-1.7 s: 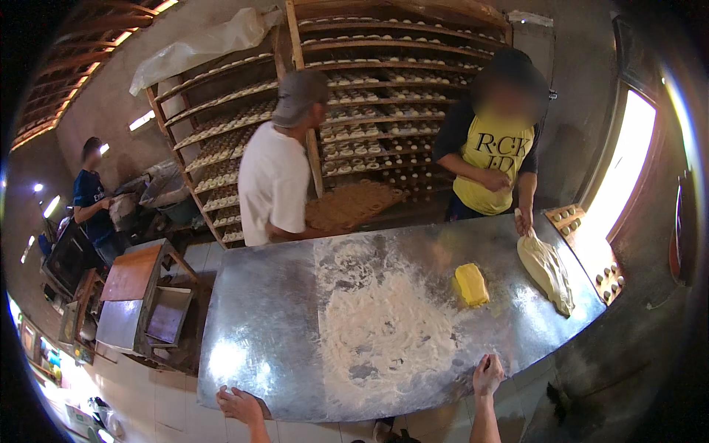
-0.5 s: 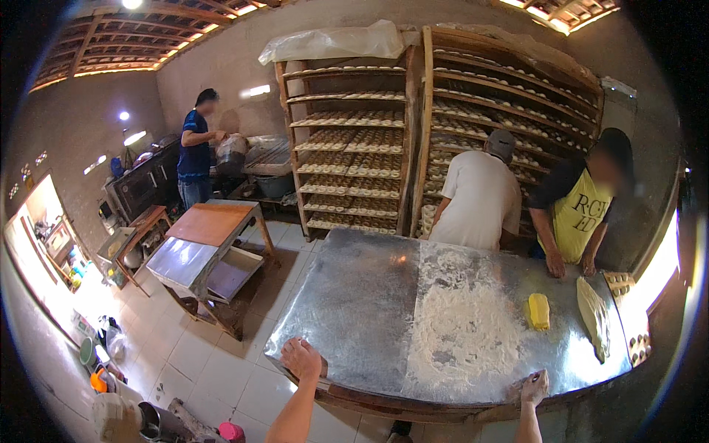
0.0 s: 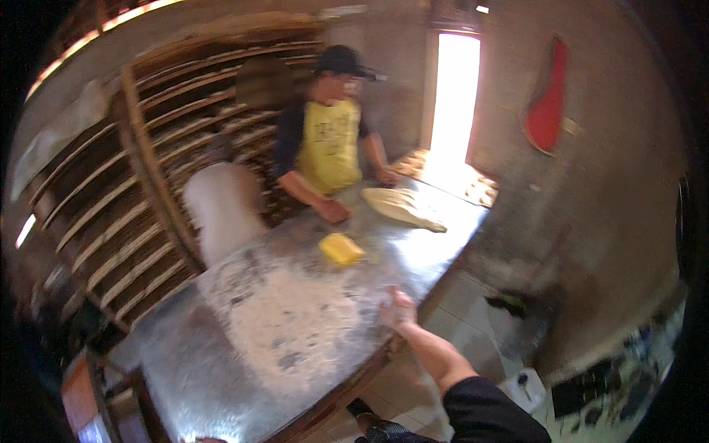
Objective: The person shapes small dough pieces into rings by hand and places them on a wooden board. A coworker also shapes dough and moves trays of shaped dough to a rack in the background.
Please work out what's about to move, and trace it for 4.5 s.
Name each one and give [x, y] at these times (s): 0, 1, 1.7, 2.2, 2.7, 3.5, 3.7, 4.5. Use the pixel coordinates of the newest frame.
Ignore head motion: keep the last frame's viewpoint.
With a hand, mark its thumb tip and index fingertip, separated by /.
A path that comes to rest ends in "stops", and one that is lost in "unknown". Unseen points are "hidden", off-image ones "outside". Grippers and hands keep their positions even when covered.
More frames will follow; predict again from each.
left hand: [206, 437]/[191, 438] [207, 436]/[192, 437] [216, 432]/[203, 431] [213, 431]/[200, 430] [211, 431]/[198, 432] [213, 432]/[195, 434] [213, 433]/[205, 433] [209, 434]/[196, 435]
right hand: [384, 300]/[391, 292] [392, 297]/[394, 284] [390, 294]/[393, 277] [379, 292]/[381, 274] [373, 288]/[375, 270] [388, 300]/[389, 282] stops

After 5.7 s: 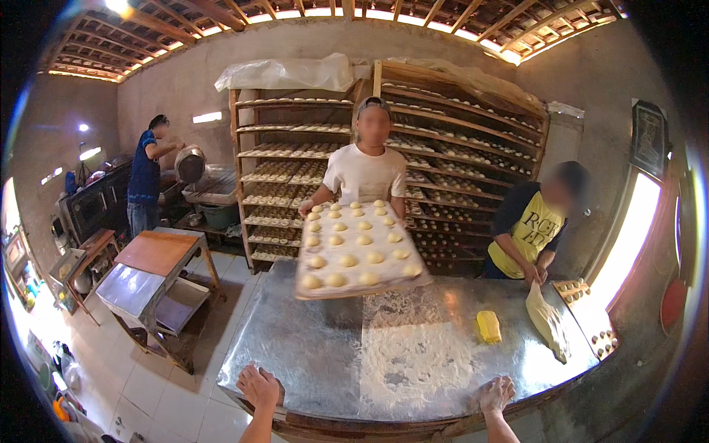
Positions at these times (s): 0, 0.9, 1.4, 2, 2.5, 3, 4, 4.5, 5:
left hand: [265, 374]/[253, 365] [249, 390]/[232, 389] [280, 384]/[248, 386] [252, 381]/[232, 382] [225, 375]/[208, 364] [218, 370]/[210, 367] outside outside outside
right hand: [488, 390]/[500, 377] [492, 386]/[500, 377] [492, 385]/[501, 376] [420, 399]/[416, 388] [327, 423]/[346, 396] [393, 334]/[394, 329] [253, 402]/[239, 378] [368, 400]/[364, 397] outside

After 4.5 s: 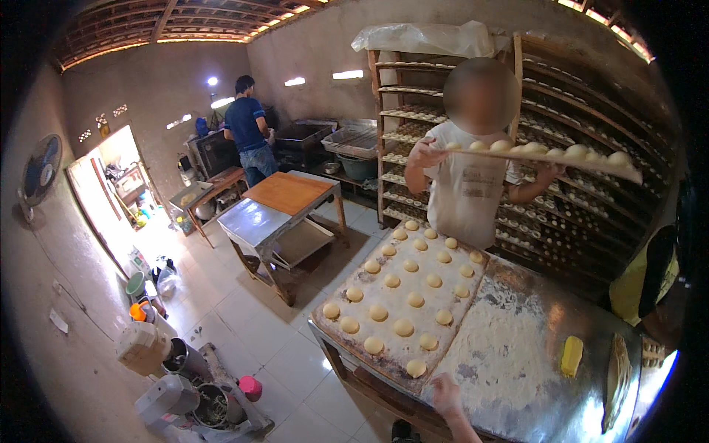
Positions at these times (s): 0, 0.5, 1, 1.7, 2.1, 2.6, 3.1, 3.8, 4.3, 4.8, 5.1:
left hand: outside outside outside [308, 430]/[310, 432] [294, 341]/[280, 336] outside/[137, 439] outside [133, 431]/[138, 416] [279, 428]/[277, 428] outside outside
right hand: [433, 385]/[431, 381] [379, 440]/[378, 434] [391, 432]/[388, 432] [452, 423]/[442, 427] [457, 419]/[449, 430] [460, 420]/[449, 427] [462, 419]/[447, 426] [459, 417]/[449, 422] [447, 416]/[456, 411] [437, 418]/[437, 416] outside/[425, 442]

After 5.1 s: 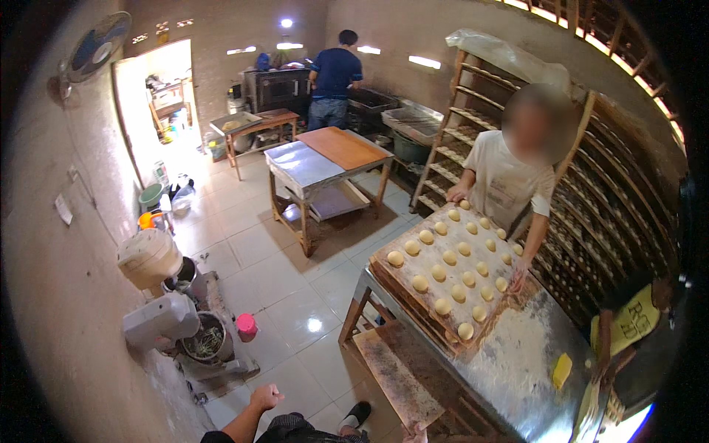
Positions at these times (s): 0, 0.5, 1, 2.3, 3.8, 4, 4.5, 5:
flour-dusted wooden pressing board: [397, 380] [379, 412] outside outside [484, 295] [466, 270] [462, 262] [459, 261]
left hand: [282, 398]/[275, 397] [275, 364]/[282, 372] [306, 424]/[314, 421] outside [381, 291]/[380, 287] [379, 260]/[378, 258] [397, 241]/[394, 231] [434, 272]/[444, 258]
right hand: [418, 423]/[417, 418] outside outside outside [480, 413]/[472, 413] [479, 366]/[475, 373] [479, 337]/[493, 340] [458, 302]/[476, 292]

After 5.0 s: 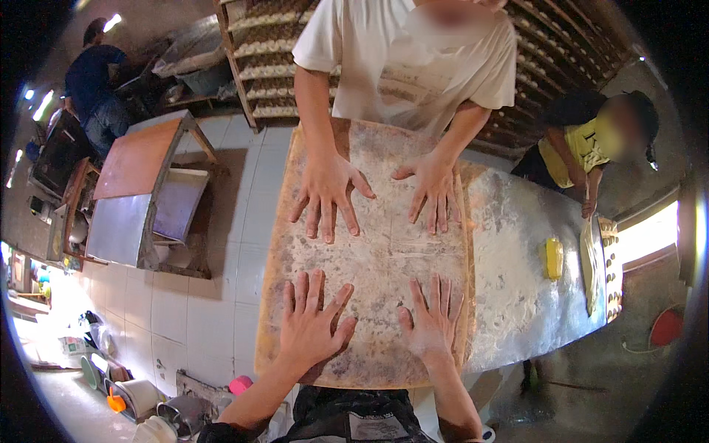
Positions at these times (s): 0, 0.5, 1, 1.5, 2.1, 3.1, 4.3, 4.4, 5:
flour-dusted wooden pressing board: [368, 257] [368, 255] [390, 294] [492, 442] [412, 397] hidden hidden hidden hidden
flat dough disc: hidden hidden hidden [437, 362] [437, 362] [437, 362] [522, 292] [506, 298] [506, 298]
flat dough disc: hidden hidden hidden [391, 365] [391, 365] [391, 365] [496, 332] stops
flat dough disc: hidden hidden hidden [440, 329] [440, 329] [440, 329] [440, 329] [440, 329] [504, 278]
round dough piece: hidden hidden hidden [403, 326] [403, 326] [403, 326] [403, 326] [403, 326] [388, 320]
left hand: [349, 319]/[346, 285] [333, 315]/[319, 283] [274, 343]/[261, 344] outside/[417, 436] [337, 402]/[330, 397] [327, 352]/[316, 349] [476, 330]/[478, 317] [414, 331]/[402, 325] [380, 319]/[377, 313]
right hand: [406, 313]/[421, 280] [415, 309]/[435, 281] [474, 354]/[484, 347] outside [425, 437]/[429, 434] [445, 370]/[443, 362] [514, 293]/[517, 283] [461, 318]/[462, 300] [496, 281]/[496, 267]

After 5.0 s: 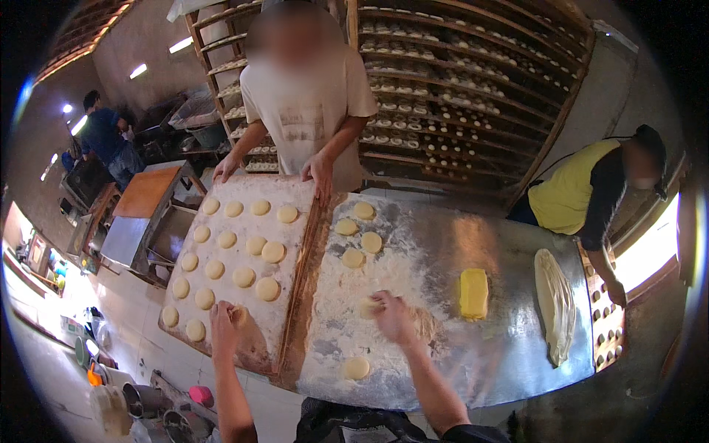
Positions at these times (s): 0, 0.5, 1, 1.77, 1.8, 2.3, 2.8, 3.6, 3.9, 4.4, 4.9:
flat dough disc: [371, 308] [400, 307] stops
round dough piece: [238, 317] [379, 326] [379, 339] [305, 355] [310, 363] [265, 362] [233, 349] [261, 354] stops
flat dough disc: [267, 289] [267, 289] [267, 289] [267, 289] [267, 289] [267, 289] [267, 289] [267, 289] [267, 289] [264, 288] [392, 346]
flat dough disc: [244, 277] [244, 277] [244, 277] [244, 277] [244, 277] [244, 277] [244, 277] [244, 277] [244, 277] [244, 277] [293, 301]
left hand: [235, 316]/[231, 308] [375, 325]/[370, 313] [380, 346]/[374, 337] [306, 354]/[304, 341] [303, 353]/[300, 340] [261, 346]/[267, 346] [244, 339]/[250, 330] [261, 335]/[251, 314] [262, 348]/[257, 323] [257, 319]/[250, 297] [300, 305]/[301, 293]
right hand: [371, 312]/[373, 298] [397, 339]/[406, 326] [380, 345]/[389, 321] [330, 340]/[323, 324] [327, 342]/[320, 323] [279, 354]/[289, 331] [251, 366]/[252, 331] [282, 342]/[303, 320] [278, 351]/[294, 321] [277, 293]/[288, 278] [395, 347]/[402, 338]

